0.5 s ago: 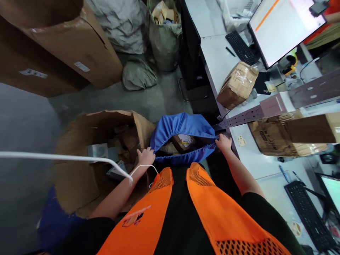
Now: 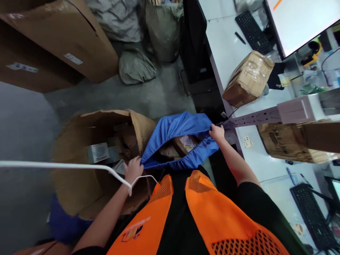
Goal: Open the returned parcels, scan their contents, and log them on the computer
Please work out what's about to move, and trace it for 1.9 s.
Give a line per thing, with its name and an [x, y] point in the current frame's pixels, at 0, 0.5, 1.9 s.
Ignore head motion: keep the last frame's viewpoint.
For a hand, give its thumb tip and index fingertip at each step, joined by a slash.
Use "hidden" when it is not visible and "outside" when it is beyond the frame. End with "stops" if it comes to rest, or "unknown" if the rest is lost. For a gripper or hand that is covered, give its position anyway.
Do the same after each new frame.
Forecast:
left hand: [141, 164]/[143, 158] [140, 142]/[140, 136] [144, 143]/[141, 138]
right hand: [212, 131]/[212, 129] [227, 164]/[226, 160] [229, 141]/[228, 138]

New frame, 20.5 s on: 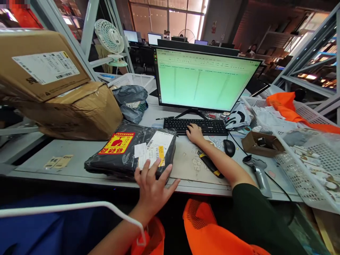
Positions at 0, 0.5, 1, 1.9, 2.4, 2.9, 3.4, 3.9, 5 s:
black plastic-wrapped parcel: [133, 152] [115, 150] stops
left hand: [169, 174]/[168, 164] [114, 190]/[82, 194] [183, 135]/[180, 128] [181, 130]/[177, 126] stops
right hand: [187, 130]/[187, 126] [186, 130]/[186, 125] [187, 131]/[187, 125] [189, 128]/[191, 124] [192, 128]/[195, 124] [202, 131]/[207, 128] [204, 132]/[208, 127] [203, 132]/[207, 130] [203, 134]/[206, 132]

